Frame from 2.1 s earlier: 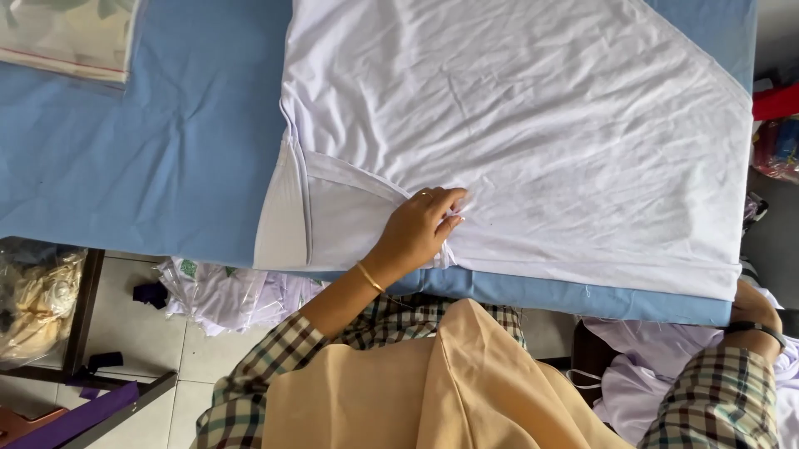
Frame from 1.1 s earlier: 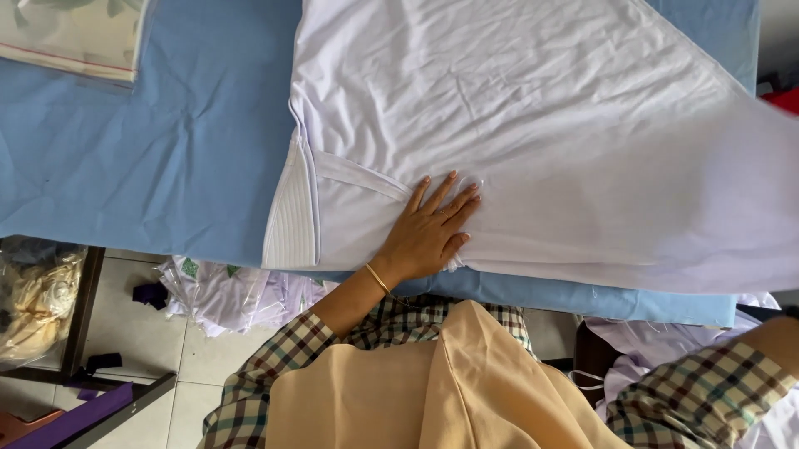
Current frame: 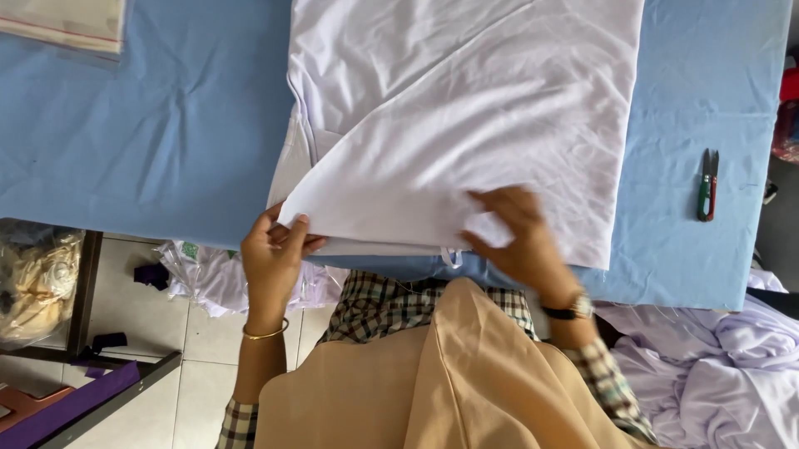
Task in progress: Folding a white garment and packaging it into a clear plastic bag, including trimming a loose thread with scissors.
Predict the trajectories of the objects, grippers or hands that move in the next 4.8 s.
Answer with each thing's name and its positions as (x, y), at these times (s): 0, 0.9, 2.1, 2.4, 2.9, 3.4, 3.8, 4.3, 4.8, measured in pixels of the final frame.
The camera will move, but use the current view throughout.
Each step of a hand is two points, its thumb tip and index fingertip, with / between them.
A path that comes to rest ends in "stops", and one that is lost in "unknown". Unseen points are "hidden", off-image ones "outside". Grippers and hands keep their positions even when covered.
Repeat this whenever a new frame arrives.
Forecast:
white garment with green emblem: (459, 125) (452, 136) (449, 140) (448, 136) (452, 134) (452, 135) (453, 136) (455, 139) (448, 135)
left hand: (304, 220)/(292, 203) (282, 233)/(276, 222) (286, 234)/(265, 238) (295, 235)/(270, 242) (289, 239)/(274, 233) (301, 240)/(277, 235) (292, 243)/(278, 236) (303, 242)/(271, 236) (300, 235)/(283, 230)
right hand: (461, 241)/(458, 212) (602, 265)/(600, 262) (600, 259)/(604, 278) (590, 261)/(602, 282) (611, 262)/(620, 278) (609, 261)/(623, 270) (599, 267)/(612, 272) (605, 265)/(624, 273) (586, 209)/(597, 219)

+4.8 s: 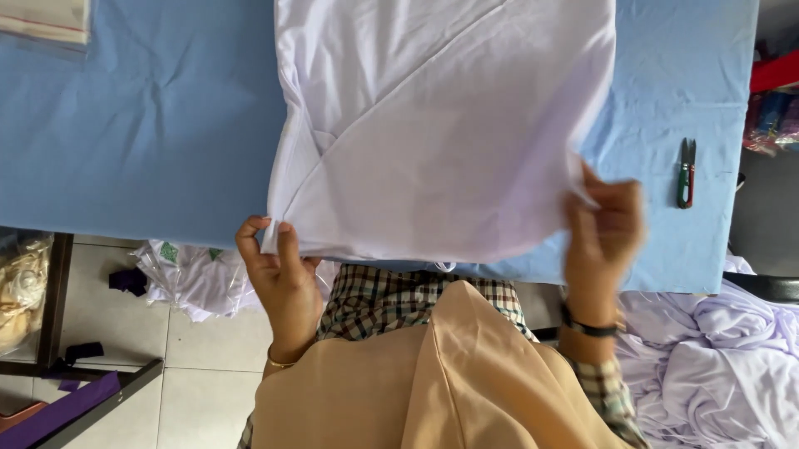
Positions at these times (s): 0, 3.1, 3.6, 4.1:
white garment with green emblem: (437, 127) (305, 27) (375, 148) (419, 138)
right hand: (574, 199)/(585, 207) (628, 32)/(645, 23) (712, 64)/(714, 58) (613, 166)/(639, 169)

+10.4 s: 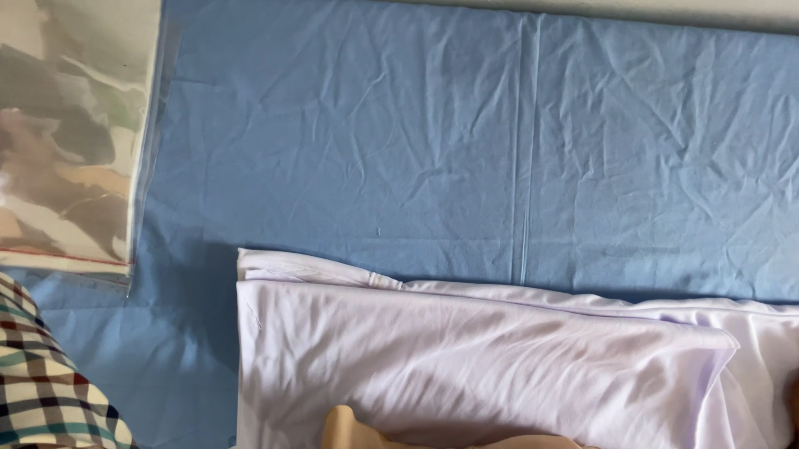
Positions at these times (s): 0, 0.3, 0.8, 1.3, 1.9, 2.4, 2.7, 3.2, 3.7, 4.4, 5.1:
white garment with green emblem: hidden (499, 375) (474, 373) (480, 370) (472, 365) (472, 365) (473, 365) (474, 375) (465, 363) (467, 363) (470, 368)

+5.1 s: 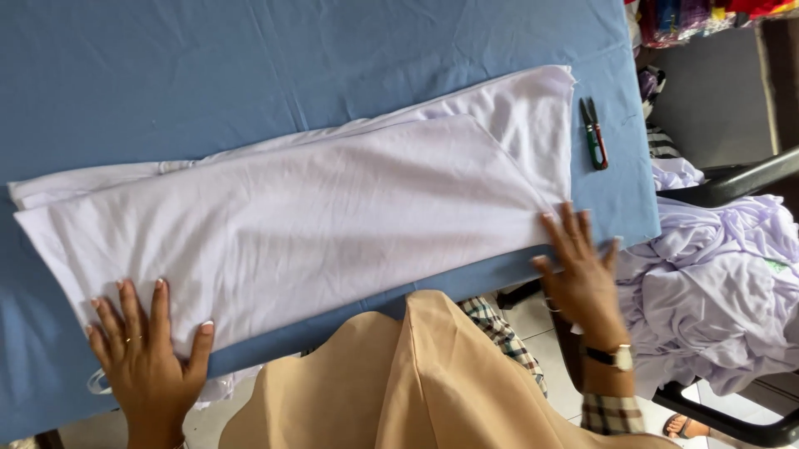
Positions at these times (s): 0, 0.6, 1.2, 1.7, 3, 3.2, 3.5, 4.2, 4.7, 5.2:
white garment with green emblem: (307, 217) (355, 204) (355, 203) (355, 203) (304, 213) (286, 220) (283, 213) (290, 208) (280, 217) (323, 203)
left hand: (204, 326)/(157, 283) (172, 254)/(104, 207) (29, 240)/outside outside (334, 189)/(342, 168) (413, 137)/(421, 122) (473, 85)/(459, 73) (466, 76)/(456, 72) (526, 78)/(488, 73) (488, 72)/(496, 81)
right hand: (529, 254)/(540, 208) (565, 57)/(575, 58) (581, 71)/(594, 55) (619, 84)/(622, 74) (536, 102)/(562, 52) (508, 120)/(505, 67) (523, 160)/(535, 109) (564, 232)/(557, 231) (539, 225)/(554, 236) (539, 228)/(553, 239)

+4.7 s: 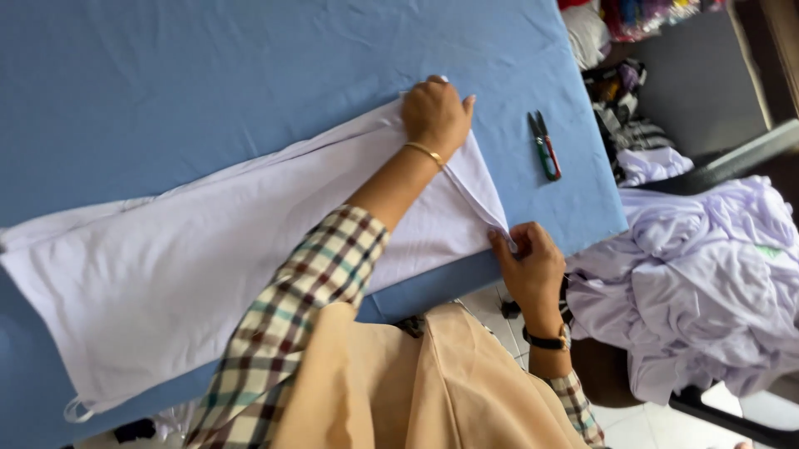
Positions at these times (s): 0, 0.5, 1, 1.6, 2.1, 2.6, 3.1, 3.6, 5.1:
white garment with green emblem: (256, 243) (296, 226) (217, 243) (189, 272) (183, 281) (170, 282) (108, 164) (253, 208) (271, 195)
left hand: (477, 92)/(440, 90) (430, 90)/(443, 97) (75, 164)/(80, 180) outside/(2, 242) (25, 236)/(3, 252) (49, 257)/(16, 235) unknown
right hand: (496, 232)/(513, 242) (491, 235)/(505, 245) (106, 416)/(109, 419) (31, 421)/(19, 441) (40, 438)/(49, 440) (211, 229)/(191, 166) (229, 174)/(248, 169) (370, 287)/(369, 272) (360, 99)/(361, 95)

